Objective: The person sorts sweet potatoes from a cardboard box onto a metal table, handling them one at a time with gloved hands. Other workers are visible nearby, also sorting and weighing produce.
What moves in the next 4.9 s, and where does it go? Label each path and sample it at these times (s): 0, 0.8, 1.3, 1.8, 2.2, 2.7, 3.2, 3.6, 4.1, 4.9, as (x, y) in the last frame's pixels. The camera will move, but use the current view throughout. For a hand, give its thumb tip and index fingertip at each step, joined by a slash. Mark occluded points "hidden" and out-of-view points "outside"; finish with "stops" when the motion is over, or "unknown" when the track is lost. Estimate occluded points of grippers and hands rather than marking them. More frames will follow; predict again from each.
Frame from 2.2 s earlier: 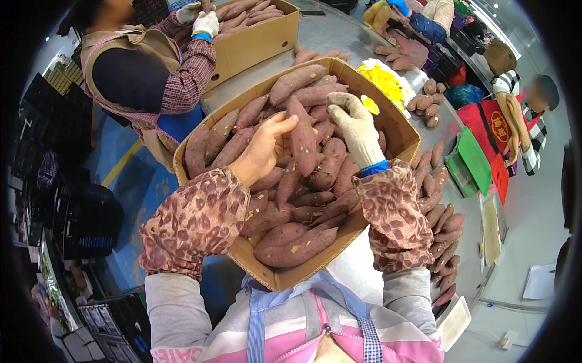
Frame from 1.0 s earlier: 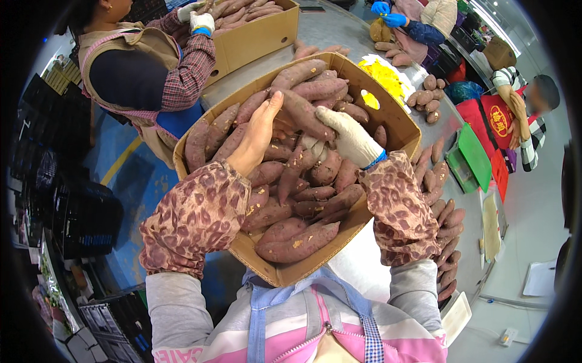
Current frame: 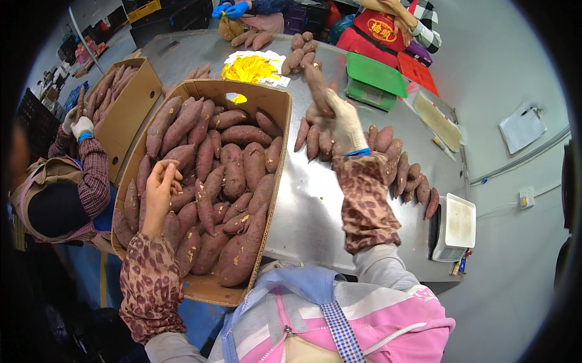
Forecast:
slender purple sweet potato: (318, 89) (328, 128) hidden hidden hidden hidden hidden hidden hidden hidden
tapered scuffed sweet potato: hidden hidden hidden hidden hidden (195, 155) (197, 142) (198, 130) (205, 139) (177, 156)
left hand: (170, 164)/(177, 165) (175, 169)/(175, 170) (193, 164)/(190, 164) (199, 162)/(196, 159) (206, 166)/(195, 159) (201, 160)/(175, 142) (203, 161)/(178, 148) (193, 148)/(185, 144) (206, 163)/(200, 152) (178, 162)/(171, 143)
right hand: (333, 91)/(316, 96) (329, 110)/(331, 106) (202, 176)/(204, 163) (217, 216)/(215, 214) (215, 203)/(206, 201) (186, 128)/(184, 138) (195, 118)/(193, 128) (206, 101)/(198, 120) (207, 102)/(207, 124) (186, 125)/(182, 132)

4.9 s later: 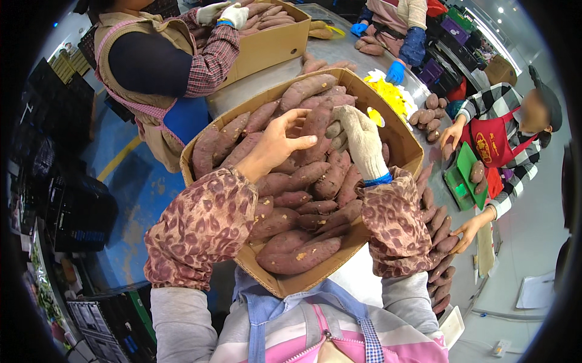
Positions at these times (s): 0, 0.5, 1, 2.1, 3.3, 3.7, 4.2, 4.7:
tapered scuffed sweet potato: (314, 132) (310, 127) (308, 135) (312, 126) (278, 120) (306, 122) (316, 126) (296, 131)
left hand: (317, 139)/(314, 115) (310, 150)/(307, 121) (305, 151)/(305, 121) (316, 142)/(304, 122) (265, 98)/(285, 99) (315, 126)/(307, 113) (319, 125)/(322, 122) (280, 102)/(302, 108)
right hand: (343, 114)/(331, 115) (315, 133)/(318, 114) (333, 119)/(322, 116) (339, 112)/(333, 114) (317, 128)/(310, 140) (307, 138)/(305, 139) (324, 132)/(322, 137) (307, 142)/(300, 144)

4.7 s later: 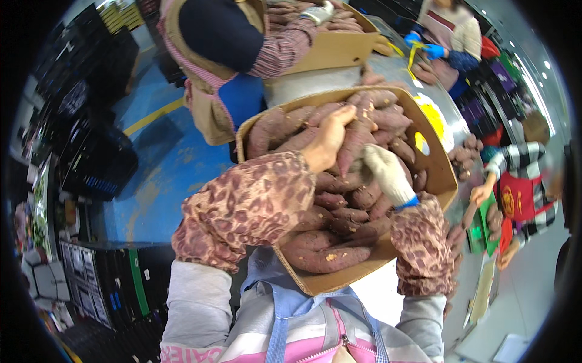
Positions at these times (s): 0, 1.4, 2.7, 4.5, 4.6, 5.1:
tapered scuffed sweet potato: (356, 136) (379, 124) (458, 276) stops
large long curved sweet potato: hidden hidden (347, 128) (369, 120) (371, 124) (366, 166)
left hand: (349, 106)/(367, 117) (387, 136)/(371, 127) (331, 130)/(332, 124) (366, 133)/(357, 118) (370, 138)/(363, 125) (380, 169)/(370, 136)
right hand: (363, 150)/(354, 150) (368, 148)/(367, 151) (455, 275)/(443, 282) (398, 140)/(395, 134) (397, 140)/(392, 132) (378, 146)/(382, 150)

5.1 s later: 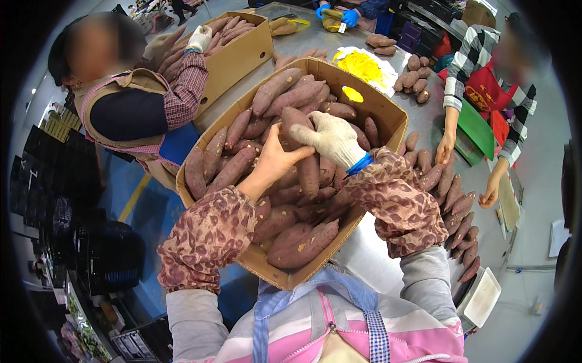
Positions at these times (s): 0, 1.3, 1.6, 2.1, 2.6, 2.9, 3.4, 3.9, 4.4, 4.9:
large long curved sweet potato: (302, 150) (302, 144) (300, 151) (299, 147) (299, 150) (304, 150) (284, 129) (274, 139) stops
left hand: (311, 147)/(290, 122) (313, 169)/(299, 127) (309, 173)/(300, 131) (302, 173)/(301, 128) (305, 172)/(302, 131) (307, 171)/(304, 133) (302, 149)/(280, 119) (277, 121)/(272, 111) (264, 116)/(271, 114) (270, 120)/(273, 112)
right hand: (295, 129)/(310, 127) (318, 115)/(312, 111) (309, 126)/(314, 129) (334, 101)/(327, 117) (307, 128)/(304, 125) (317, 116)/(313, 122) (302, 138)/(309, 140) (305, 126)/(308, 115) (289, 148)/(288, 128) (293, 138)/(289, 127)

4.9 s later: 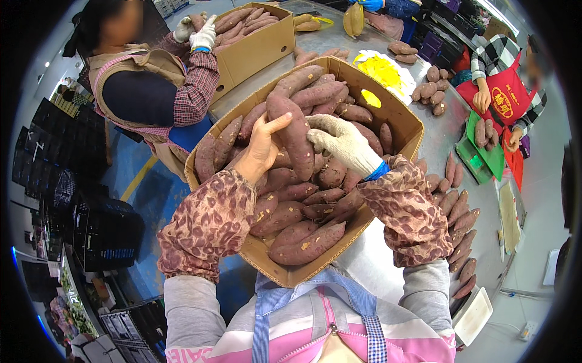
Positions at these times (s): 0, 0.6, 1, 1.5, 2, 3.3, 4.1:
large long curved sweet potato: (293, 133) (290, 133) (348, 122) (440, 219) (476, 244) (468, 239) (468, 239)
plump pointed sweet potato: hidden hidden hidden (311, 165) (311, 165) (306, 177) (329, 130)
left hand: (289, 113)/(291, 105) (289, 111)/(287, 108) (282, 104)/(297, 107) (296, 131)/(300, 130) (292, 131)/(295, 132) (291, 105)/(298, 119) (297, 107)/(297, 107)
right hand: (310, 134)/(306, 123) (297, 153)/(309, 116) (370, 124)/(348, 114) (435, 237)/(431, 199) (473, 237)/(476, 241) (305, 170)/(306, 167) (326, 144)/(335, 121)

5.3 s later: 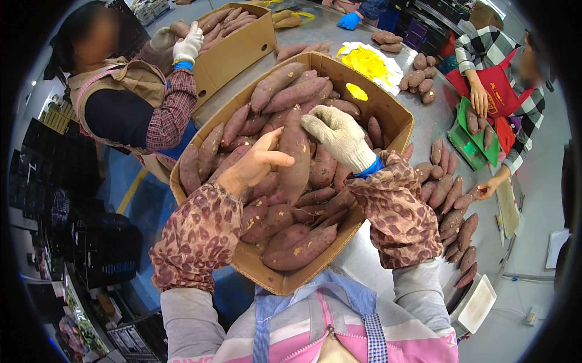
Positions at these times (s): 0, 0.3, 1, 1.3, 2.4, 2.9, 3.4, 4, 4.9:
plump pointed sweet potato: (294, 154) (275, 127) (261, 117) (277, 120) (258, 122) (273, 129) (262, 127) (270, 131) (263, 125)
left hand: (291, 158)/(303, 132) (273, 124)/(274, 108) (277, 120)/(252, 103) (295, 134)/(272, 104) (259, 105)/(253, 105) (276, 113)/(266, 110) (276, 116)/(263, 113) (283, 122)/(273, 117) (266, 118)/(265, 113)
right hand: (309, 117)/(307, 123) (296, 133)/(297, 136) (294, 142)/(304, 147) (298, 144)/(311, 147) (309, 119)/(292, 124) (310, 121)/(311, 139) (284, 157)/(302, 139) (297, 130)/(310, 131) (301, 128)/(304, 121)

